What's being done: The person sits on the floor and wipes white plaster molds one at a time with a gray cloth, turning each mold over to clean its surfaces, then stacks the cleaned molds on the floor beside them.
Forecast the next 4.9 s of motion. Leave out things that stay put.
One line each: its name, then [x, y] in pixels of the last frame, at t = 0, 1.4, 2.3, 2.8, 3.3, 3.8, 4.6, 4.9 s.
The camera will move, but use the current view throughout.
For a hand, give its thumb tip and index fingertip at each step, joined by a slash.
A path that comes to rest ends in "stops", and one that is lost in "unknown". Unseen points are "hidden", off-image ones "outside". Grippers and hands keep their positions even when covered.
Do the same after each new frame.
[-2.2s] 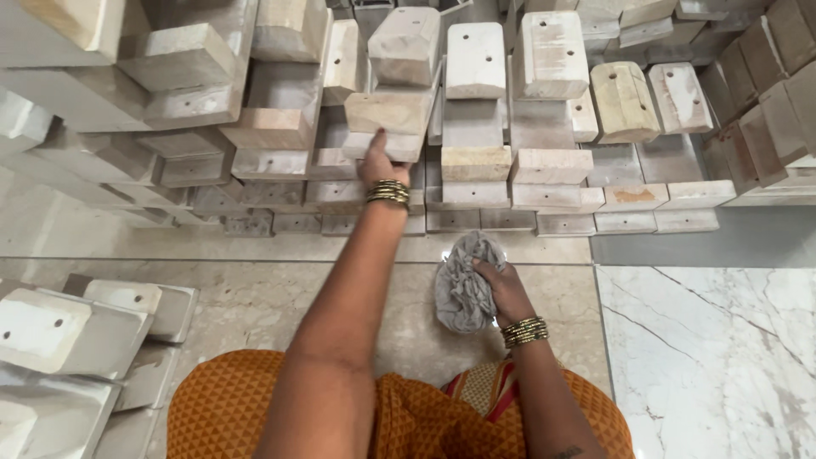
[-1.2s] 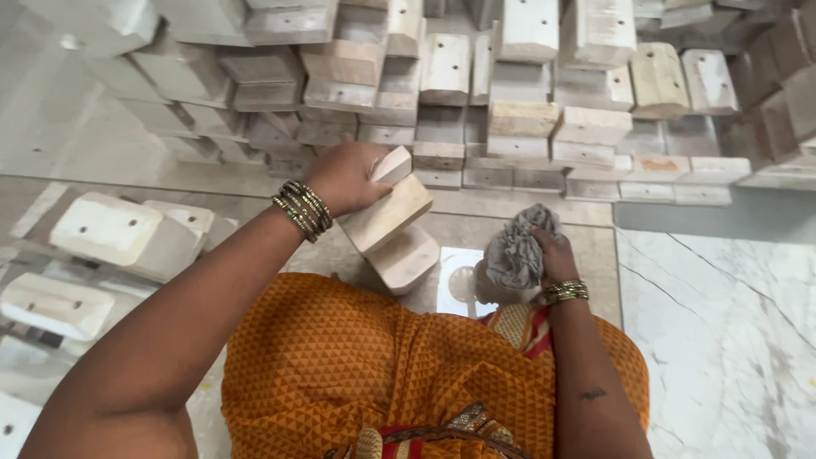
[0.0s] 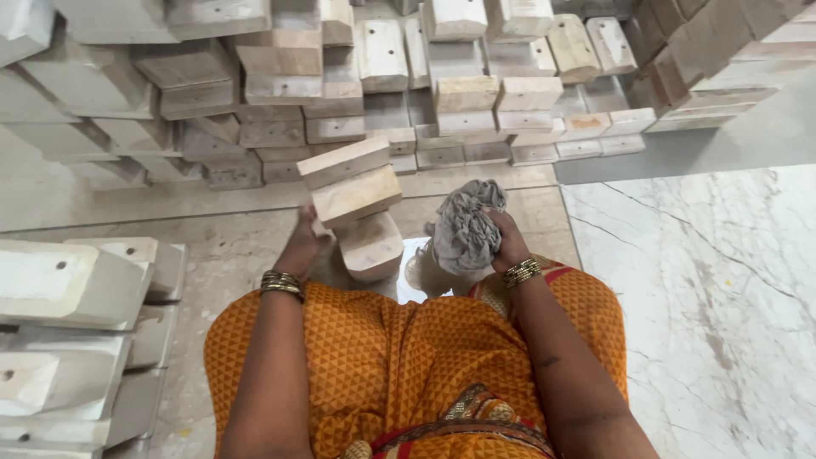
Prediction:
white stepped plaster mold: [354, 204] [435, 193] [430, 205] [412, 207] [414, 200] [414, 202] [416, 198] [403, 198]
gray cloth: [467, 229] [408, 246] [457, 265] [441, 277] [408, 298] [499, 185] [500, 206] [449, 206]
left hand: [335, 234]/[316, 191] [390, 224]/[389, 216] [400, 228]/[389, 218] [386, 230]/[378, 215] [389, 231]/[379, 217] [396, 228]/[382, 197] [384, 218]/[379, 193] [382, 224]/[376, 191]
right hand: [490, 206]/[474, 204] [410, 258]/[415, 247] [476, 243]/[475, 228] [459, 255]/[463, 258] [448, 271]/[415, 280] [486, 208]/[491, 181] [522, 181]/[509, 180] [467, 194]/[449, 181]

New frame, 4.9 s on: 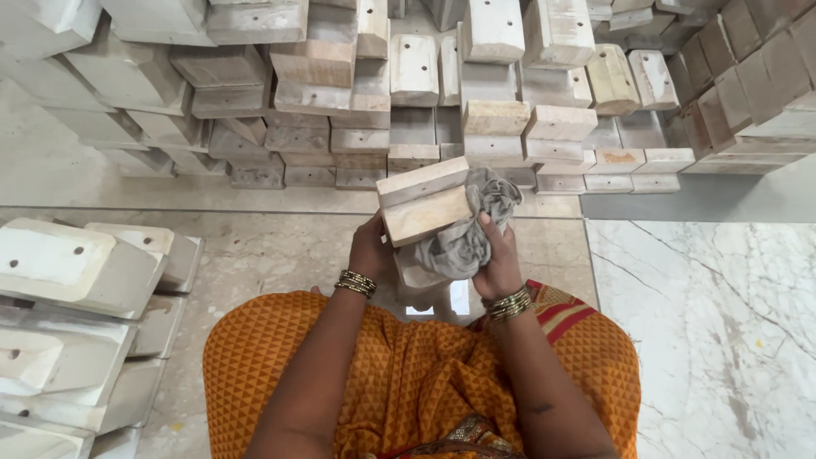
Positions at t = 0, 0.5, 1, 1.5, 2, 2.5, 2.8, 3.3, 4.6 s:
white stepped plaster mold: [423, 214] [428, 212] [431, 219] [431, 214] [426, 214] [425, 217] [425, 221] [430, 221] [429, 230]
gray cloth: [469, 229] [430, 282] [515, 161] [496, 224] [492, 197] [466, 235] [459, 277] [458, 296] [479, 243]
left hand: [399, 238]/[397, 205] [406, 237]/[397, 202] [404, 229]/[404, 203] [404, 232]/[405, 214] [399, 233]/[399, 203] [395, 235]/[395, 207] [398, 234]/[395, 206] [406, 235]/[398, 204] [414, 271]/[394, 237]
right hand: [488, 219]/[472, 204] [451, 261]/[433, 272] [482, 192]/[497, 187] [500, 232]/[496, 226] [484, 233]/[490, 207] [467, 228]/[464, 229] [459, 270]/[455, 264] [457, 275]/[459, 270] [457, 254]/[476, 235]

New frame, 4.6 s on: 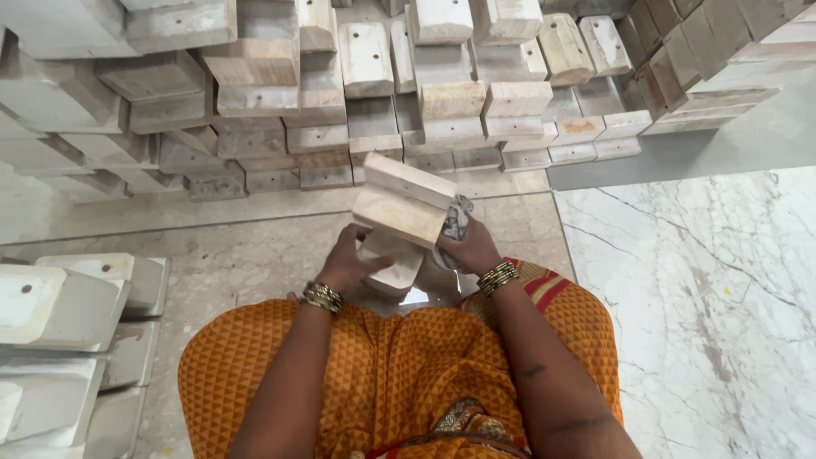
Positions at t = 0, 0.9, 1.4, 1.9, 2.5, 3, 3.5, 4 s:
white stepped plaster mold: [402, 219] [387, 209] [387, 210] [390, 201] [388, 181] [387, 189] [393, 180] [394, 176]
gray cloth: [453, 227] [462, 215] [432, 207] [426, 251] [444, 221] [386, 281] [414, 249] [367, 225]
left hand: [391, 263]/[368, 230] [377, 272]/[370, 203] [382, 274]/[370, 206] [386, 267]/[374, 203] [401, 239]/[358, 200] [378, 233]/[360, 204] [381, 234]/[360, 201] [360, 231]/[344, 200]
right hand: [432, 240]/[450, 219] [466, 222]/[464, 210] [420, 225]/[414, 211] [410, 228]/[410, 245] [456, 213]/[437, 210] [364, 272]/[390, 264] [412, 243]/[411, 241] [365, 263]/[378, 230]

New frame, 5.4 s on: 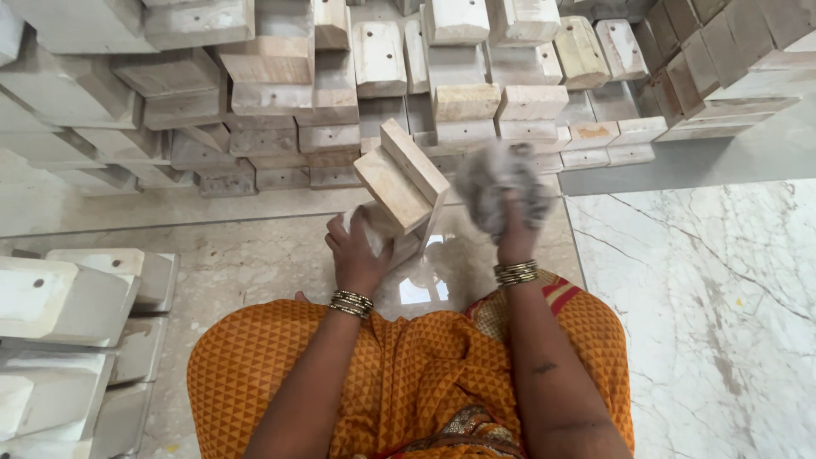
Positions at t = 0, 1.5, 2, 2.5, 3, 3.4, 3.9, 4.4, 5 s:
white stepped plaster mold: [400, 191] [387, 218] [404, 213] [413, 211] [416, 215] [415, 211] [348, 219] [332, 231] [369, 232]
gray cloth: [500, 189] [459, 231] [478, 198] [445, 220] [432, 253] [441, 247] [450, 214] [424, 215] [477, 220]
left hand: [392, 243]/[359, 207] [319, 199]/[312, 174] [413, 211]/[410, 178] [422, 207]/[409, 188] [425, 210]/[406, 189] [428, 227]/[401, 209] [295, 198]/[262, 203] [264, 217]/[245, 229] [287, 207]/[285, 225]
right hand: [503, 195]/[509, 188] [464, 206]/[459, 201] [489, 199]/[474, 184] [435, 230]/[435, 220] [422, 244]/[429, 242] [430, 223]/[445, 223] [443, 217]/[454, 218] [406, 230]/[417, 207] [469, 199]/[466, 211]

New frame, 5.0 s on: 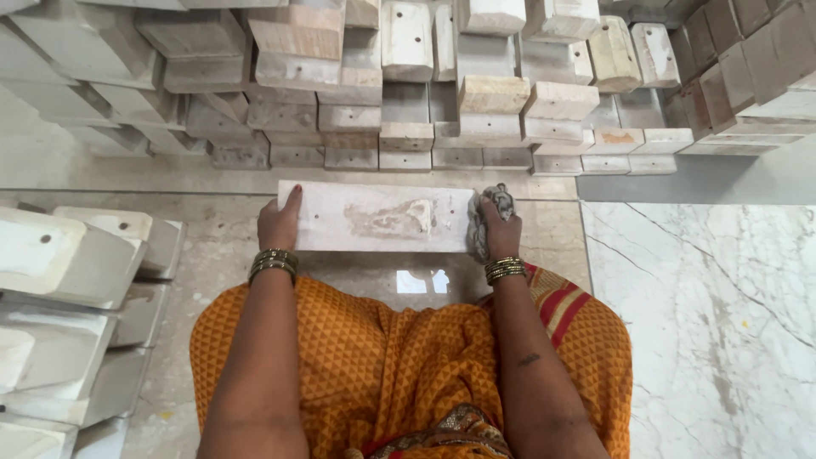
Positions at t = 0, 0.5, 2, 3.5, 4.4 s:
white stepped plaster mold: [379, 218] [373, 219] [377, 202] [387, 203] [383, 208]
gray cloth: [490, 217] [477, 209] [410, 209] [345, 252] [447, 194]
left hand: [299, 186]/[295, 203] [296, 189]/[276, 206] [319, 200]/[299, 215] [317, 202]/[296, 224] [323, 202]/[319, 184]
right hand: [483, 195]/[479, 206] [464, 204]/[468, 214] [385, 226]/[404, 196] [343, 269]/[355, 241] [433, 212]/[445, 193]

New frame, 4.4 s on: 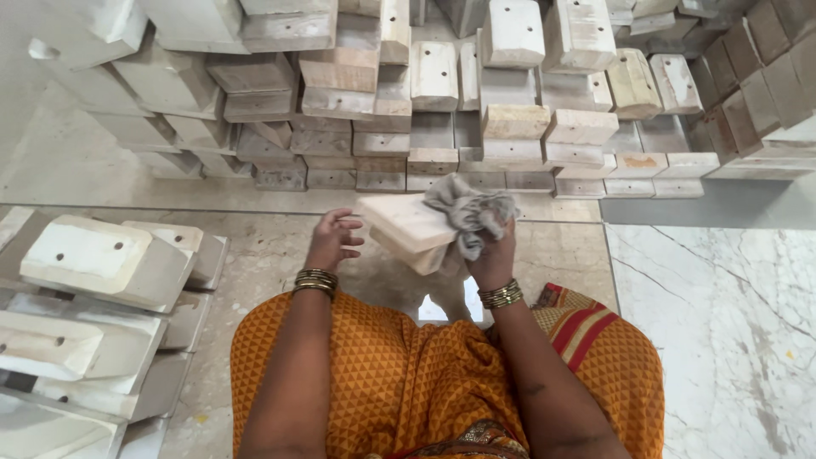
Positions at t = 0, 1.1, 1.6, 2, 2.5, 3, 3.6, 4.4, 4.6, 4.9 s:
white stepped plaster mold: [411, 229] [430, 238] [428, 220] [428, 218] [427, 222] [423, 221] [421, 221] [435, 221] [430, 218] [422, 191]
gray cloth: [472, 217] [491, 251] [404, 277] [409, 274] [487, 248] [483, 269] [460, 291] [530, 244] [515, 236] [424, 263]
left hand: [354, 224]/[350, 207] [406, 247]/[401, 221] [393, 241]/[399, 214] [395, 244]/[394, 216] [403, 241]/[391, 229] [405, 244]/[396, 231] [405, 246]/[394, 234] [414, 241]/[405, 233] [411, 238]/[396, 226] [398, 239]/[389, 222]
right hand: [458, 234]/[470, 216] [484, 251]/[483, 253] [393, 286]/[415, 262] [399, 300]/[418, 267] [476, 238]/[489, 241] [475, 259]/[459, 262] [461, 272]/[445, 267] [548, 237]/[525, 223] [521, 237]/[507, 230] [429, 285]/[432, 266]

